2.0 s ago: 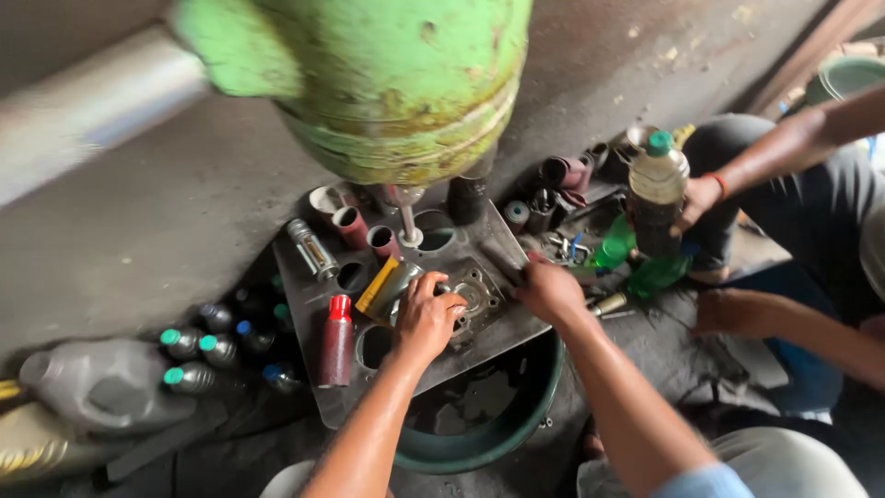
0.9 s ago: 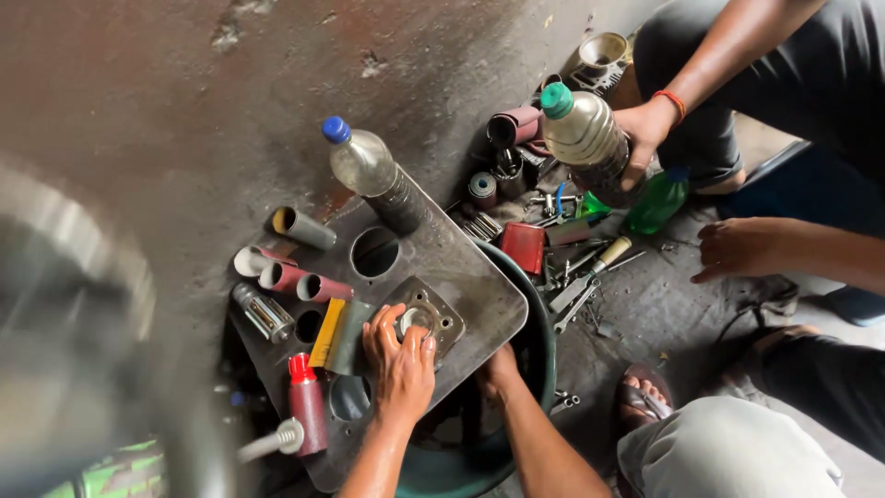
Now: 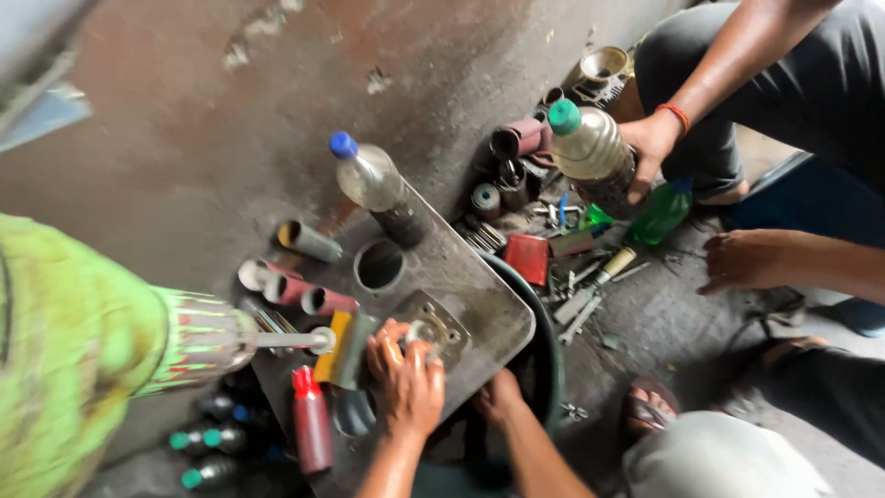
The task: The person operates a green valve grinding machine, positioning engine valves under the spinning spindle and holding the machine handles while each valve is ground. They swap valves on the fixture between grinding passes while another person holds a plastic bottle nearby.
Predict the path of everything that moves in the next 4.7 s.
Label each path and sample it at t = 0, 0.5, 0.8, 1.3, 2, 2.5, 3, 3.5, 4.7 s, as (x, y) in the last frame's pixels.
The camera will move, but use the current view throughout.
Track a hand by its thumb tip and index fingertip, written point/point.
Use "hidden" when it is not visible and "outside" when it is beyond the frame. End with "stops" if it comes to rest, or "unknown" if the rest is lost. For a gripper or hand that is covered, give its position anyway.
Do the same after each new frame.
red honing tool wrapped in sandpaper: (311, 421) (311, 421) (311, 421) (311, 421) (311, 421) (311, 421) (327, 367) (358, 386) (500, 464)
small silver piston: (422, 333) (425, 337) (423, 334) (425, 338) (424, 340) (395, 359) (391, 426) stops
dark brown stick: hidden hidden hidden hidden hidden hidden (585, 328) (463, 295) (434, 288)
left hand: (439, 361)/(430, 348) (444, 356)/(430, 348) (440, 351)/(430, 347) (439, 354)/(432, 350) (436, 351)/(426, 348) (399, 359)/(387, 361) (369, 373)/(337, 368) (361, 397)/(346, 398) (520, 487)/(510, 428)
right hand: (481, 354)/(468, 365) (493, 346)/(480, 345) (491, 352)/(480, 365) (484, 338)/(464, 336) (474, 344)/(454, 347) (527, 354)/(519, 349) (627, 323)/(645, 309) (507, 284)/(529, 255) (450, 408)/(467, 397)

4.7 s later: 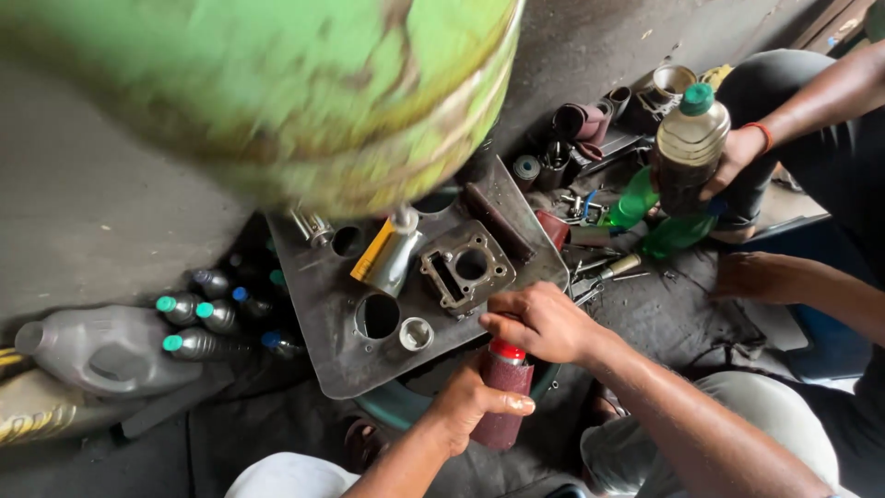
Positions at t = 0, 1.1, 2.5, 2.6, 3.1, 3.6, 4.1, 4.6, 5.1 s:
red honing tool wrapped in sandpaper: (503, 391) (500, 408) (485, 345) (488, 328) (468, 233) (470, 240) (477, 251) (483, 261) hidden
left hand: (529, 409)/(522, 363) (504, 413)/(523, 385) (506, 366)/(504, 341) (509, 354)/(506, 319) (493, 256)/(470, 235) (484, 253)/(469, 220) (490, 263)/(466, 214) (497, 278)/(487, 242) (500, 271)/(488, 245)
right hand: (485, 325)/(496, 324) (469, 329)/(486, 335) (501, 356)/(464, 307) (503, 345)/(467, 298) (504, 248)/(499, 167) (530, 207)/(540, 148) (458, 231)/(477, 195) (474, 258)/(485, 236) (469, 258)/(491, 241)

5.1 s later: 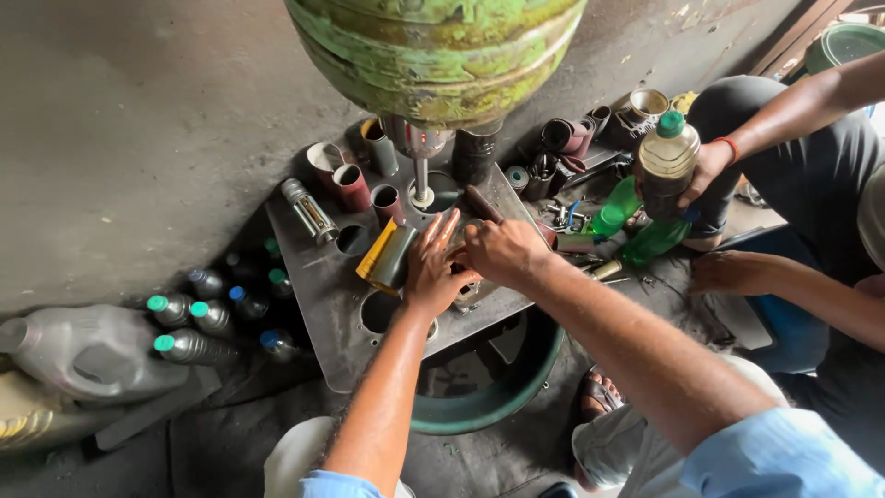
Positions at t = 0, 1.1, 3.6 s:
green two-handled drill machine: (431, 53) (589, 104) (496, 79)
left hand: (487, 272)/(474, 248) (451, 251)/(462, 260) (321, 127)/(305, 90)
right hand: (458, 259)/(478, 243) (505, 256)/(489, 248) (619, 105)/outside

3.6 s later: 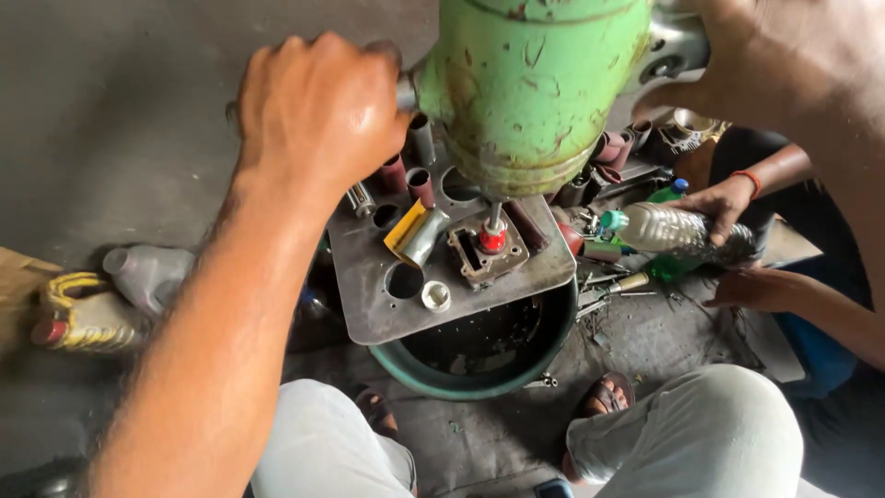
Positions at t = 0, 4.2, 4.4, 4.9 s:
green two-handled drill machine: (536, 83) (545, 108) (543, 116) (543, 120)
left hand: (384, 109)/(376, 78) (372, 94)/(359, 74) (380, 108)/(375, 81) (407, 140)/(381, 113)

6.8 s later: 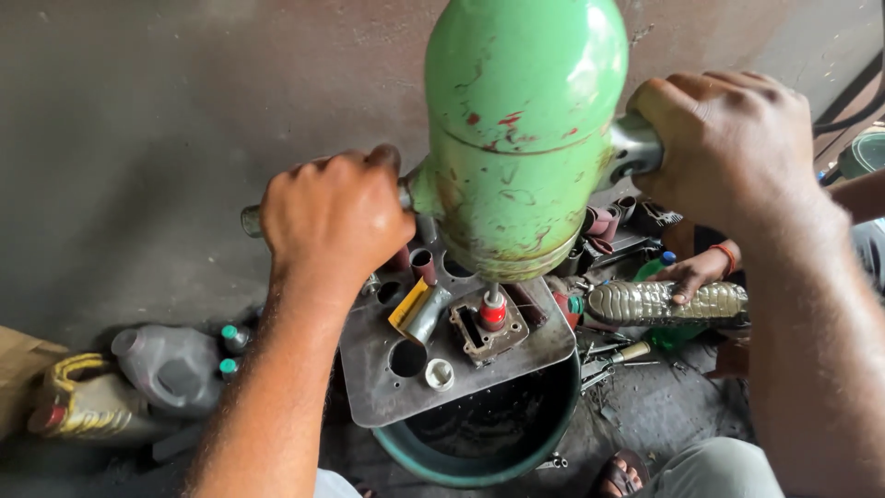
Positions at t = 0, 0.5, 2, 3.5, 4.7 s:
green two-handled drill machine: (523, 138) (507, 175) (528, 167) (531, 132) (567, 141)
left hand: (384, 202)/(381, 180) (408, 207)/(391, 203) (414, 223)/(405, 205) (406, 151)/(407, 147) (457, 142)/(456, 170)
right hand: (645, 163)/(650, 116) (625, 206)/(635, 165) (627, 178)/(625, 146) (510, 276)/(512, 269) (489, 293)/(477, 278)

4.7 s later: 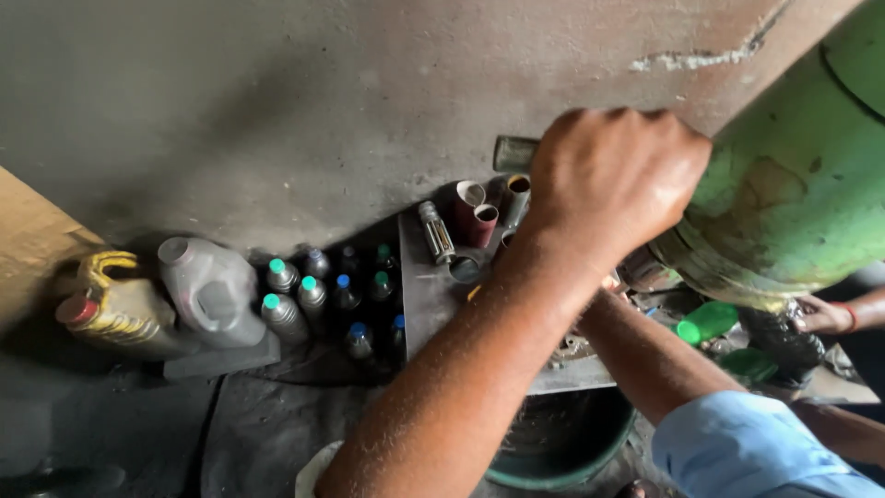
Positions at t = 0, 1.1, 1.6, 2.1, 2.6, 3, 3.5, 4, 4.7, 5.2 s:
green two-handled drill machine: (788, 173) (688, 156) (680, 155) (668, 157) (663, 168) (664, 175) (662, 182) (669, 186) (679, 177) (674, 169)
red honing tool wrapped in sandpaper: hidden (599, 312) (598, 306) (584, 299) (592, 300) (594, 307) (589, 309) (584, 312) (590, 309) (580, 303)
left hand: (634, 144)/(620, 174) (545, 153)/(542, 145) (539, 128)/(545, 110) (521, 133)/(523, 119) (515, 151)/(513, 127) (502, 163)/(507, 144) (504, 178)/(505, 161) (512, 202)/(506, 190) (528, 168)/(522, 163) (537, 138)/(536, 133)
right hand: (543, 307)/(533, 288) (796, 155)/(824, 118) (794, 170)/(813, 103) (775, 154)/(813, 141) (769, 170)/(789, 136) (785, 194)/(807, 141) (783, 201)/(803, 169) (758, 208)/(777, 166) (771, 173)/(787, 129) (777, 169)/(797, 150)

